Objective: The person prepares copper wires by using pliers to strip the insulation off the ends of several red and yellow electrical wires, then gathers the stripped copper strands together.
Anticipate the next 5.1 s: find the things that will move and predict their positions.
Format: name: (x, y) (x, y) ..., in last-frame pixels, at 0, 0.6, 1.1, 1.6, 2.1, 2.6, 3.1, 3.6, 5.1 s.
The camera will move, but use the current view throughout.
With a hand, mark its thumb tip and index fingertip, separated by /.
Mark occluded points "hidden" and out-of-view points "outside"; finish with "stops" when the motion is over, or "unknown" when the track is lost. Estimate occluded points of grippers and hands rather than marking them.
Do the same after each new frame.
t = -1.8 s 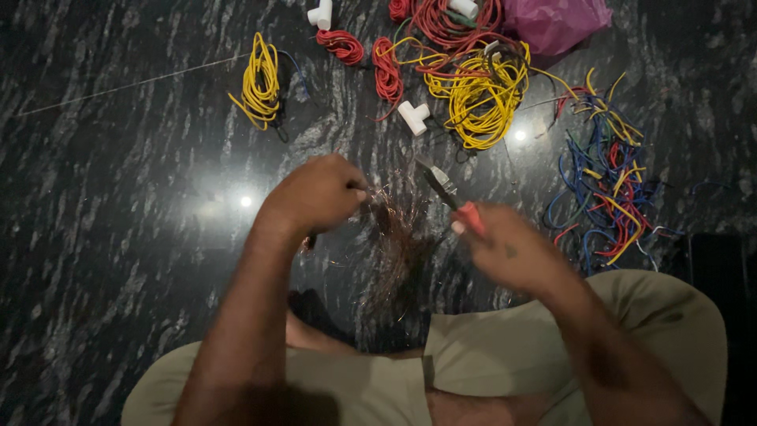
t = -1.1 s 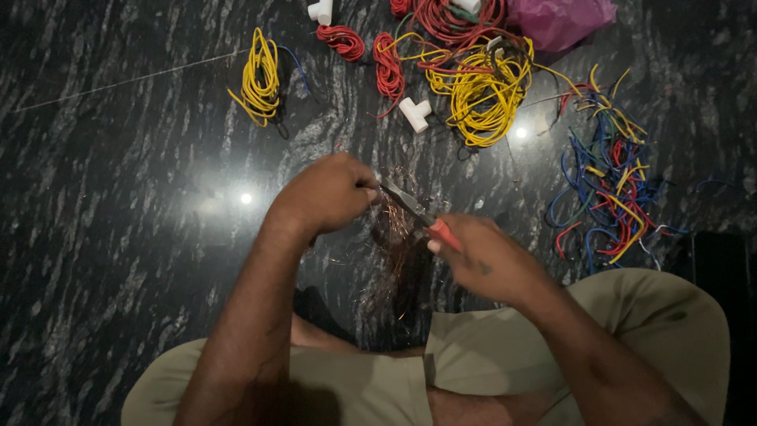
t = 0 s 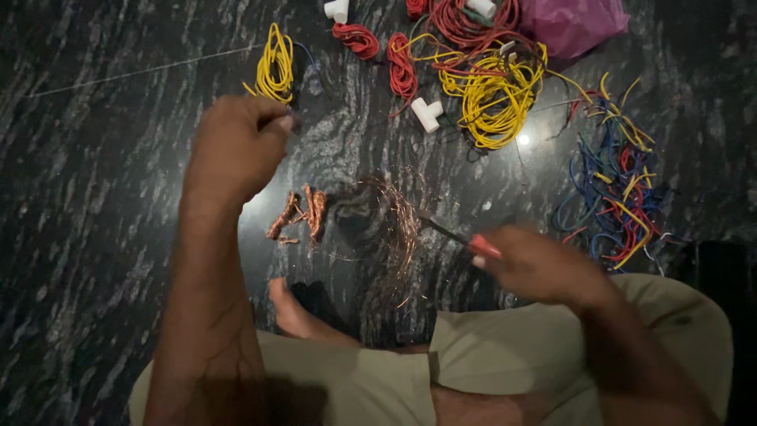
red-handled pliers: (473, 243) (503, 241) (670, 133) (623, 143) (598, 150) (592, 152) (584, 153) (575, 155) (578, 156)
loose copper strands: (405, 227) (405, 227) (405, 227) (405, 227) (412, 232) (419, 279) (412, 274) (405, 269) (399, 297)
left hand: (290, 129)/(290, 125) (372, 128)/(363, 120) (493, 165)/(499, 123) (296, 146)/(277, 123) (416, 182)/(387, 154) (475, 220)/(460, 163) (447, 227)/(386, 184) (452, 208)/(431, 183) (456, 213)/(424, 175)
right hand: (485, 266)/(480, 247) (501, 266)/(493, 267) (659, 131)/(657, 127) (609, 141)/(600, 136) (591, 148)/(575, 144) (584, 149)/(570, 147) (574, 151)/(561, 149) stops

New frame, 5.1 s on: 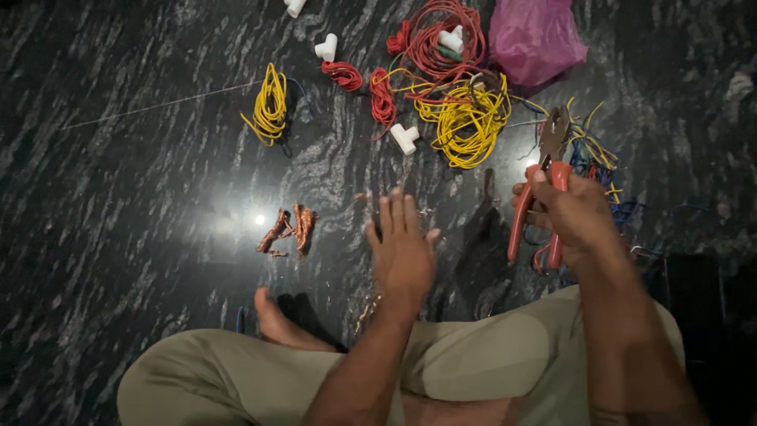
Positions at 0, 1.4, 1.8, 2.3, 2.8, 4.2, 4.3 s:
red-handled pliers: (545, 178) (548, 175) (550, 176) (551, 175) (552, 175) (463, 250) (446, 242)
loose copper strands: (370, 305) (390, 238) stops
left hand: (437, 231)/(406, 196) (350, 71)/(351, 69) (374, 128)/(360, 108) (460, 144)/(460, 128) (433, 136)/(423, 138) (346, 197)/(346, 194) (329, 180)/(332, 175)
right hand: (538, 175)/(528, 174) (538, 176)/(530, 176) (541, 175)/(530, 178) (543, 173)/(532, 176) (542, 170)/(530, 173) (446, 240)/(446, 243) (429, 237)/(430, 243)

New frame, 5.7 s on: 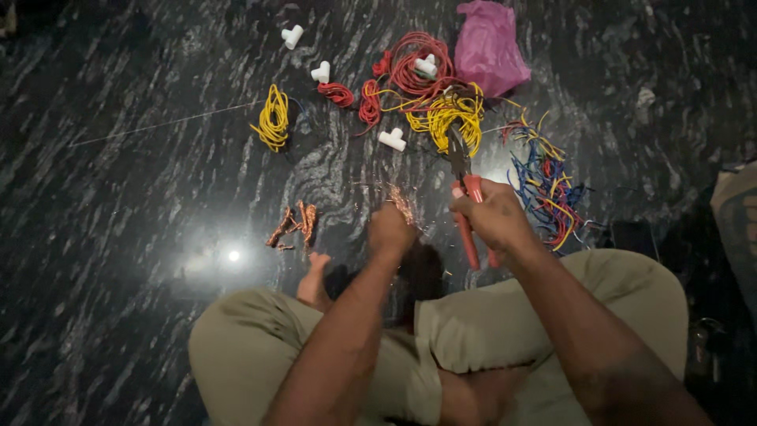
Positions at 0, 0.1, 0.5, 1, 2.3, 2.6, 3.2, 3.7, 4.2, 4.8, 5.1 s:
red-handled pliers: (466, 189) (460, 185) (446, 188) (438, 172) (453, 169) (459, 175) (456, 178) stops
red wire bundle: (369, 103) (369, 103) (369, 103) (369, 103) (334, 86) (321, 121) (335, 129) (264, 116) (347, 148) (387, 183) (380, 166)
left hand: (408, 220)/(399, 214) (415, 228)/(404, 222) (377, 183)/(366, 186) (353, 140)/(346, 139) outside (234, 49)/(247, 56) (248, 55)/(265, 61) (178, 61)/(203, 69) (275, 64)/(296, 73) (395, 178)/(382, 164) (368, 144)/(367, 142)
right hand: (453, 199)/(453, 196) (449, 193)/(448, 191) (439, 195)/(439, 197) (432, 187)/(432, 189) (439, 184)/(440, 191) (453, 202)/(464, 184) (406, 163)/(410, 124) (422, 113)/(425, 103) (354, 145)/(360, 93) (424, 165)/(414, 165) (431, 157)/(419, 162)

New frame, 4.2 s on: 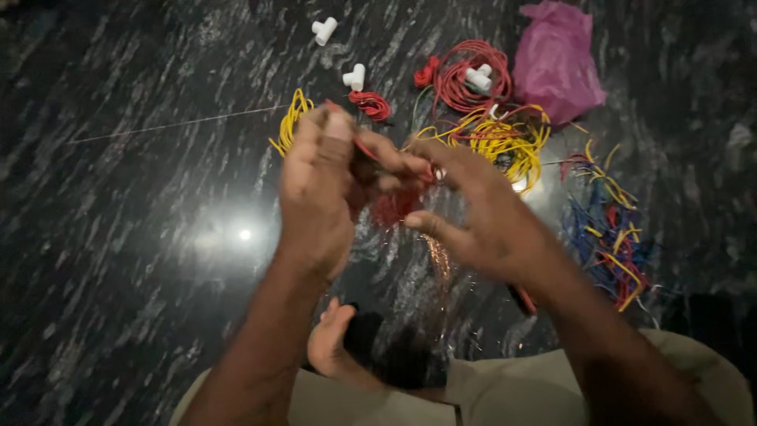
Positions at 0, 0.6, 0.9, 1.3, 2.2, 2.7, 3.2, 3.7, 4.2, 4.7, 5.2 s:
red wire bundle: (396, 201) (440, 229) (435, 207) (443, 222) (392, 173) (382, 186) (378, 217) (373, 220) (314, 312) (221, 338) (284, 312)
left hand: (328, 119)/(350, 124) (449, 239)/(432, 216) (420, 194)/(417, 188) (434, 197)/(445, 198) (380, 172)/(395, 170) (362, 170)/(372, 182) (178, 164)/(220, 165) (196, 139)/(212, 149) (280, 249)/(258, 243) (403, 284)/(396, 278) (461, 272)/(454, 230)
right hand: (411, 213)/(424, 150) (482, 224)/(470, 219) (490, 211)/(474, 213) (550, 189)/(532, 190) (608, 161)/(596, 166) (584, 174)/(570, 181) (653, 178)/(635, 185) (679, 163)/(662, 175) (559, 198)/(535, 201) (564, 195)/(545, 195) (469, 230)/(464, 221)

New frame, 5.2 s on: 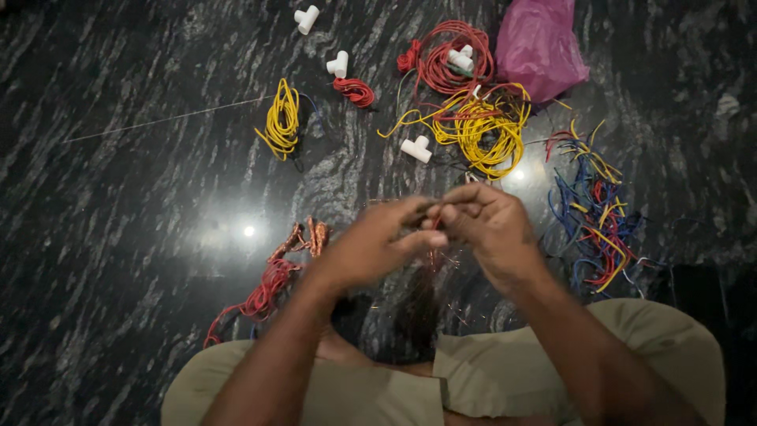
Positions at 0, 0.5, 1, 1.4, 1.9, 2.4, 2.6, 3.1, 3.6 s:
red-handled pliers: (472, 180) (496, 219) (480, 202) (484, 187) (442, 210) (442, 207) (443, 202) (442, 207) (516, 165)
red wire bundle: (267, 290) (266, 284) (263, 276) (265, 276) (263, 275) (265, 273) (266, 271) (266, 274) (224, 308)
left hand: (441, 246)/(434, 206) (392, 162)/(407, 176) (382, 150)/(397, 161) (388, 156)/(400, 168) (402, 179)/(400, 191) (405, 179)/(412, 190) (403, 178)/(407, 194) (402, 179)/(406, 194) (379, 178)/(370, 178)
right hand: (450, 205)/(446, 197) (494, 264)/(521, 224) (491, 224)/(495, 223) (479, 221)/(463, 212) (441, 239)/(433, 211) (441, 233)/(437, 224) (456, 233)/(441, 199) (442, 233)/(440, 221) (504, 186)/(493, 187)

